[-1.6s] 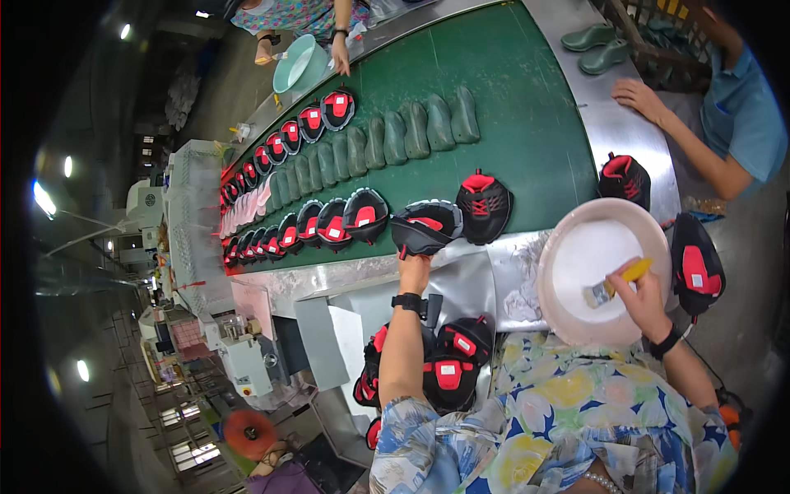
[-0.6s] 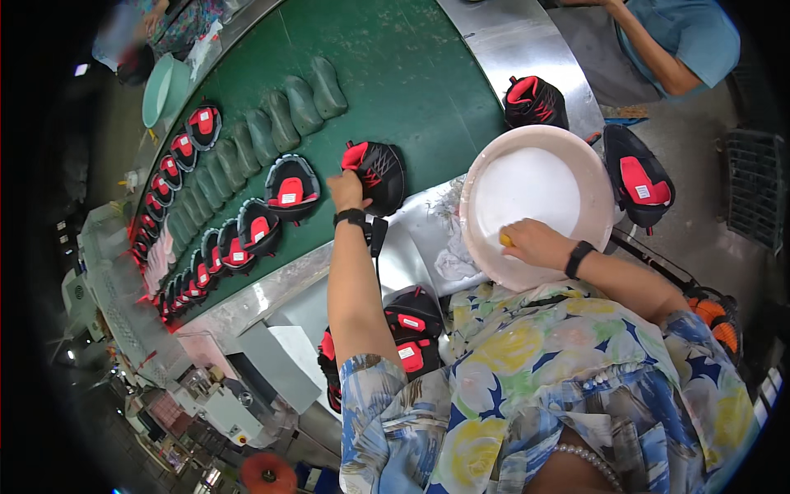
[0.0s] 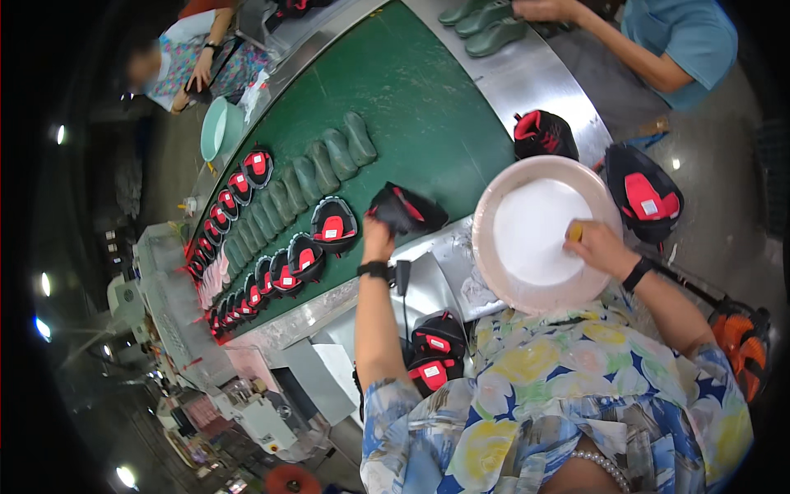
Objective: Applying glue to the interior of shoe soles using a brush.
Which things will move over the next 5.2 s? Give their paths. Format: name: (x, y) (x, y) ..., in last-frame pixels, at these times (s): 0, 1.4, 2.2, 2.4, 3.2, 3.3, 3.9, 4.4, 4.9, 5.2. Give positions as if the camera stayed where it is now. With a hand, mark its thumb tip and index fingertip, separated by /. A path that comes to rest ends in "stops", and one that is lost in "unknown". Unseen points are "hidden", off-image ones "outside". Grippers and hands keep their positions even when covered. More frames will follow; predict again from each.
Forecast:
yellow-handled glue brush: (574, 237) (558, 208) (530, 208) (539, 205) (564, 196) (582, 207) (593, 207) (567, 219) (557, 232) (568, 191)
black and red shoe upper: (406, 211) (484, 269) (512, 275) (503, 271) (412, 234) (396, 235) (362, 217) stops
black and red shoe upper: (438, 337) (438, 337) (438, 337) (438, 337) (438, 337) (438, 337) (438, 337) (424, 304) (450, 311) (451, 277)
left hand: (390, 223)/(387, 215) (449, 252)/(476, 250) (459, 253)/(480, 238) (455, 257)/(466, 242) (409, 261)/(404, 252) (394, 250)/(388, 244) (420, 305)/(413, 300) (431, 325)/(431, 310) (440, 299)/(426, 292) (424, 271)/(420, 253)
right hand: (562, 247)/(568, 241) (547, 222)/(547, 209) (526, 229)/(526, 207) (536, 223)/(544, 206) (560, 198)/(562, 196) (580, 204)/(581, 203) (586, 205)/(590, 205) (560, 221)/(563, 217) (556, 243)/(558, 233) (566, 202)/(567, 195)

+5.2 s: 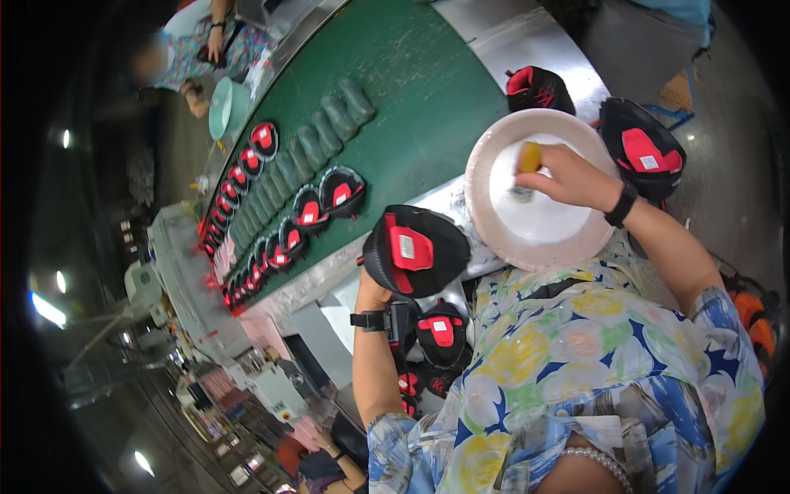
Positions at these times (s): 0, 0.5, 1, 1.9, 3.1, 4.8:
yellow-handled glue brush: (527, 169) (531, 157) (503, 196) (518, 180) (543, 141) (552, 177)
black and red shoe upper: (415, 251) (449, 206) (451, 206) (482, 240) (429, 202) (379, 165)
black and red shoe upper: (442, 333) (442, 333) (442, 333) (442, 333) (442, 333) (489, 268)
left hand: (387, 245)/(387, 227) (442, 217)/(415, 198) (432, 214)/(412, 194) (471, 221)/(487, 209) (426, 225)/(410, 214) (489, 296)/(490, 289)
right hand: (522, 182)/(527, 173) (513, 166)/(528, 159) (508, 196)/(496, 184) (513, 199)/(517, 187) (535, 146)/(538, 142) (550, 184)/(552, 177)

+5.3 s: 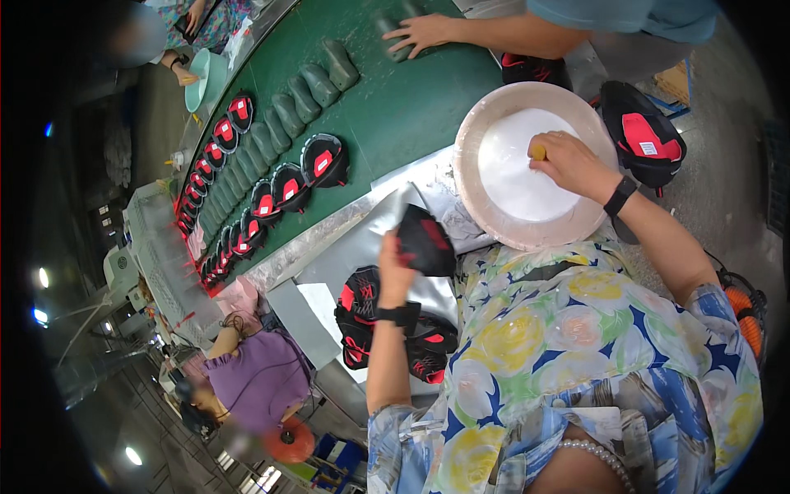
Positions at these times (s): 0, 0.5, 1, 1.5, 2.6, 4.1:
yellow-handled glue brush: (538, 154) (503, 121) (510, 154) (479, 216) (525, 141) (612, 147)
black and red shoe upper: (423, 241) (446, 201) (424, 173) (474, 212) (490, 212) (349, 126)
left hand: (413, 253)/(407, 230) (431, 216)/(413, 179) (430, 199)/(391, 174) (441, 196)/(457, 187) (450, 202)/(455, 182) (336, 201)/(321, 199)
right hand: (532, 166)/(536, 156) (495, 139)/(506, 124) (495, 154)/(503, 153) (497, 201)/(479, 197) (518, 159)/(524, 140) (607, 141)/(609, 137)

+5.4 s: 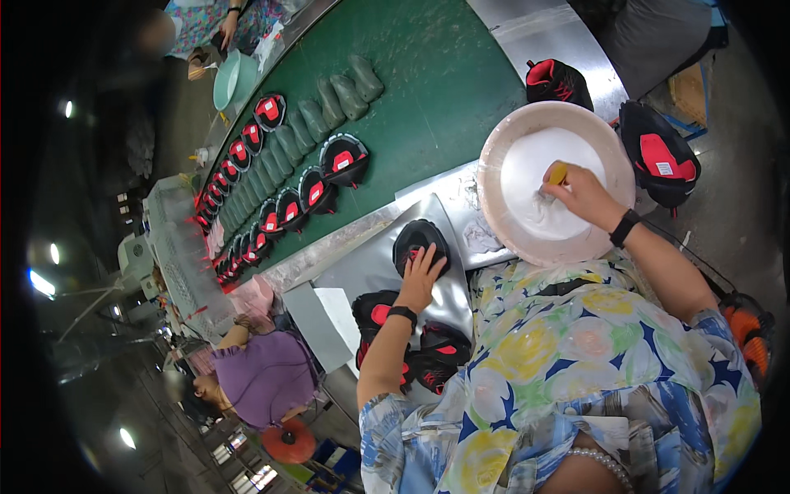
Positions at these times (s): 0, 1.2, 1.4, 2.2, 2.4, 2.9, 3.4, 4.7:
yellow-handled glue brush: (553, 182) (566, 133) (569, 127) (576, 151) (563, 169) (540, 196) (543, 155) (574, 154)
black and red shoe upper: (421, 249) (478, 206) (472, 201) (470, 211) (494, 234) (509, 224) (505, 223) (532, 220)
left hand: (428, 281)/(446, 257) (480, 223)/(456, 186) (477, 215)/(450, 179) (425, 199)/(443, 186) (501, 244)/(504, 218) (501, 204)/(534, 209) (494, 203)/(525, 206) (510, 203)/(501, 182)
right hand: (546, 194)/(549, 187) (557, 141)/(570, 128) (555, 142)/(567, 132) (565, 160)/(567, 149) (548, 191)/(552, 174) (539, 204)/(537, 195) (542, 176)/(544, 166) (569, 173)/(576, 155)

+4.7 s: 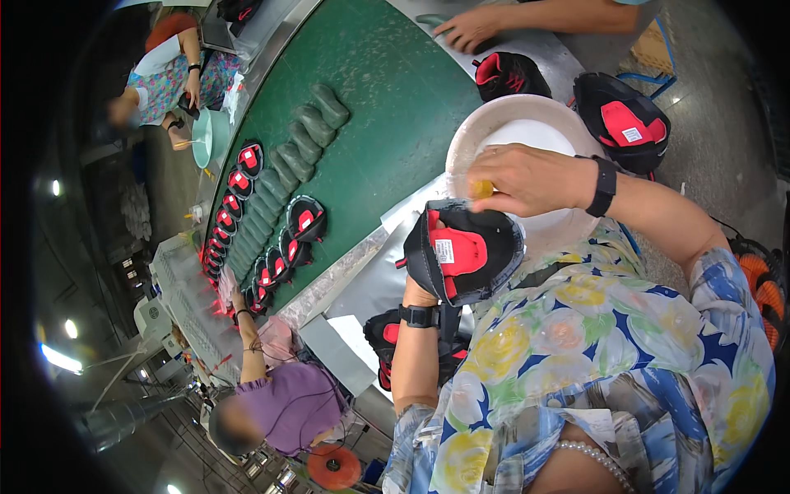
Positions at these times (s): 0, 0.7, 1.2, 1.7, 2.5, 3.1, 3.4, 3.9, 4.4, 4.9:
yellow-handled glue brush: (480, 190) (502, 173) (500, 156) (575, 163) (555, 158) (532, 169) (556, 166) (525, 132) (529, 170) (543, 138)
black and red shoe upper: (464, 252) (433, 223) (402, 215) (354, 195) (330, 196) stops
black and red shoe upper: hidden hidden hidden hidden (415, 314) (445, 257) (430, 248) (463, 205) (466, 188) (465, 211)
left hand: (444, 237)/(437, 216) (405, 228)/(394, 214) (384, 225)/(371, 209) (364, 206)/(357, 199) (398, 313)/(392, 308) (426, 251)/(426, 262) (417, 252)/(411, 236) (464, 229)/(429, 195) (460, 200)/(427, 184) (442, 216)/(437, 199)
right hand: (477, 211)/(483, 190) (496, 194)/(501, 180) (496, 169)/(498, 159) (573, 159)/(574, 156) (551, 156)/(552, 152) (532, 177)/(533, 170) (558, 177)/(555, 166) (517, 148)/(525, 133) (517, 170)/(522, 174) (539, 153)/(543, 144)

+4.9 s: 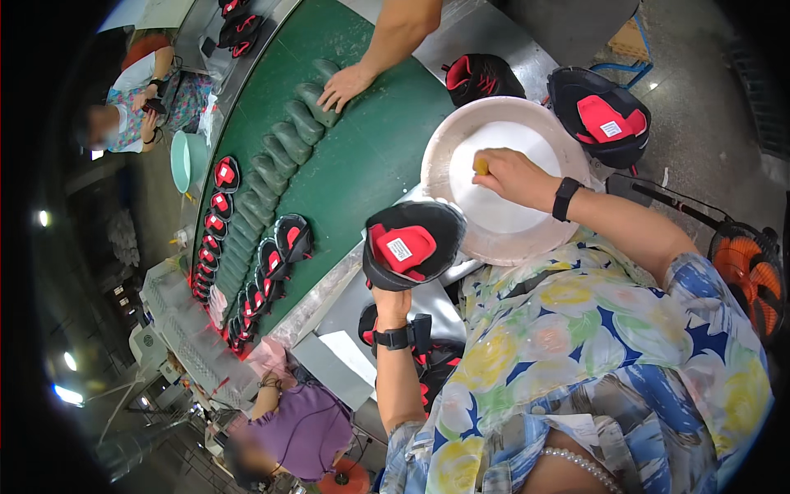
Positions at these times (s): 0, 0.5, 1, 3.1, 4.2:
yellow-handled glue brush: (480, 167) (487, 142) (485, 126) (484, 163) (543, 140)
black and red shoe upper: (412, 245) (432, 215) (441, 199) (404, 203) (314, 206)
left hand: (389, 253)/(385, 235) (413, 231)/(384, 218) (423, 214)/(395, 202) (411, 231)/(381, 212) (395, 311)/(368, 309)
right hand: (476, 183)/(481, 172) (474, 150)/(485, 148) (468, 140)/(483, 133) (477, 176)/(479, 168) (540, 139)/(542, 137)

